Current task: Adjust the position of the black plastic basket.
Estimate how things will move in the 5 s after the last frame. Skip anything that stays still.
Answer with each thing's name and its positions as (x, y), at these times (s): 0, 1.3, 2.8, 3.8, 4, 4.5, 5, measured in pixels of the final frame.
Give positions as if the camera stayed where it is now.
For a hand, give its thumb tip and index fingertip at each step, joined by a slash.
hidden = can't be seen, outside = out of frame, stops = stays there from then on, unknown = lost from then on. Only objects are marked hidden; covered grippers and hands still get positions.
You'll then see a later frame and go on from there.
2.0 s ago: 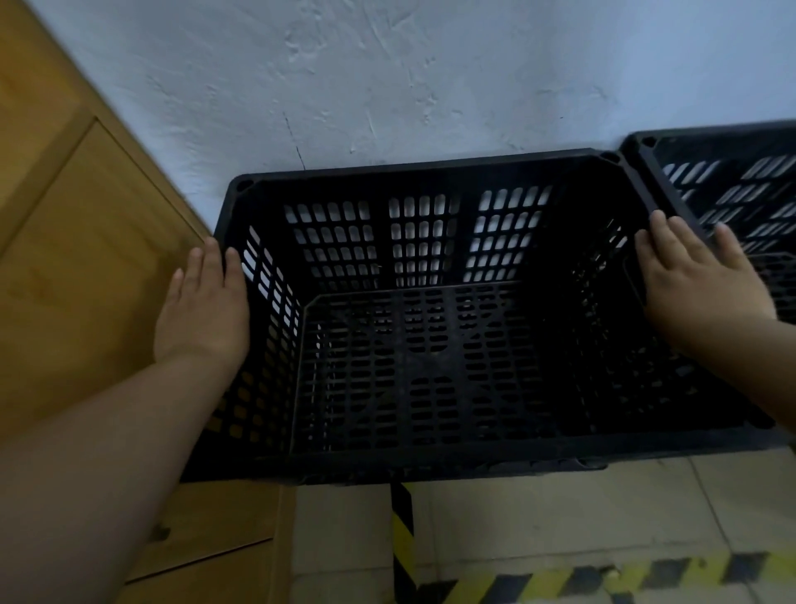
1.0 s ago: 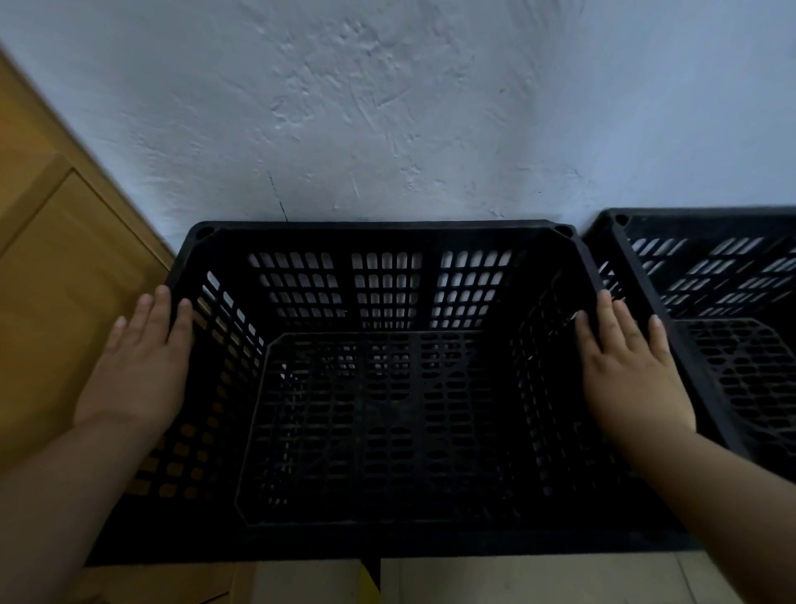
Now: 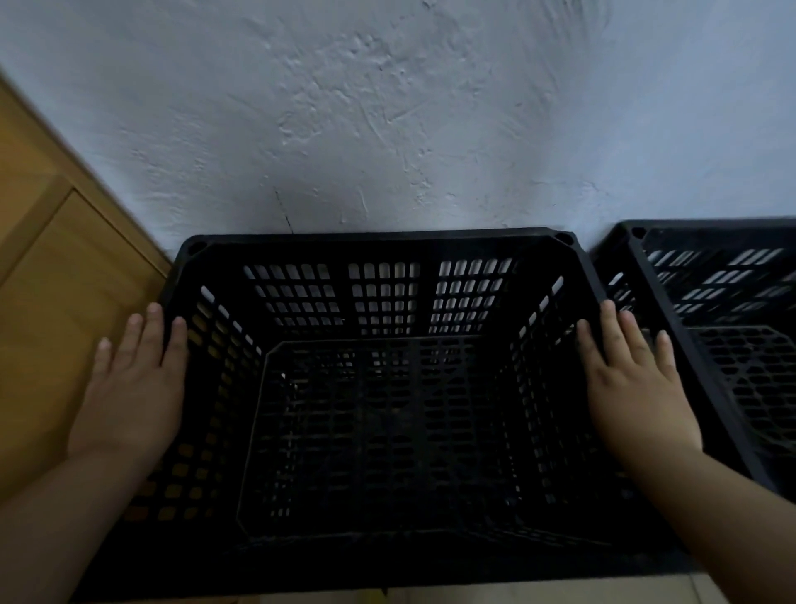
black plastic basket: (386, 411) (369, 369) (369, 369) (369, 369) hidden hidden hidden
black plastic basket: (734, 336) outside outside hidden hidden hidden (363, 43)
left hand: (167, 397)/(169, 321) (690, 318)/(675, 256) (783, 482)/outside unknown
right hand: (606, 387)/(597, 320) outside outside unknown

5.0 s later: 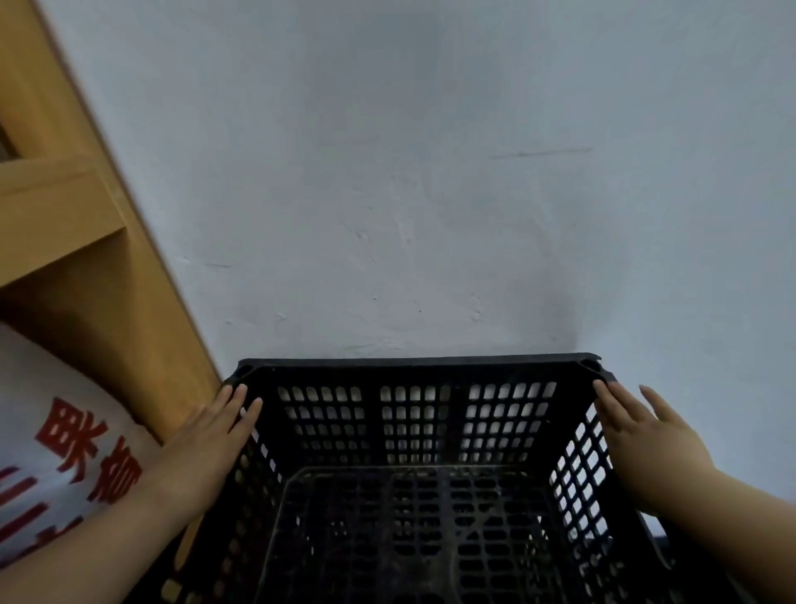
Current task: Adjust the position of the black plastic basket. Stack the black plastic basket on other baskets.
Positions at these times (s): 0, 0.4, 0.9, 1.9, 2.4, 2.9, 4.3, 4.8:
black plastic basket: (417, 498) (405, 498) (401, 533) (407, 536) (407, 502) (417, 514) hidden hidden
left hand: (218, 457)/(255, 385) (223, 461)/(249, 389) (218, 474)/(230, 396) (226, 469)/(245, 398) (232, 468)/(241, 394) (262, 473)/(261, 396) outside/(588, 572) outside/(572, 576)
right hand: (606, 479)/(592, 405) (599, 492)/(592, 446) (613, 480)/(597, 409) (618, 481)/(609, 417) (641, 549)/(618, 450) (608, 474)/(618, 404) outside outside/(789, 585)

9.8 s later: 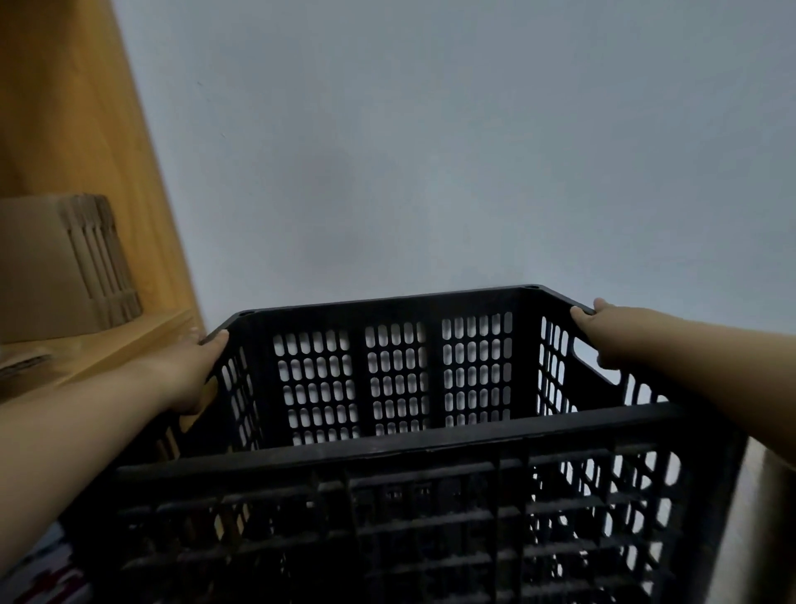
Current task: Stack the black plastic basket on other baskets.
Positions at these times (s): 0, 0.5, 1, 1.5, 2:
black plastic basket: (398, 448) (405, 454) (402, 434) (399, 418) (408, 426)
left hand: (197, 393)/(220, 320) (196, 396)/(217, 319) (204, 385)/(221, 317) (201, 389)/(220, 319) (244, 377)/(239, 309)
right hand: (613, 340)/(570, 296) (609, 342)/(571, 294) (603, 345)/(570, 297) (605, 346)/(574, 301) (585, 361)/(567, 298)

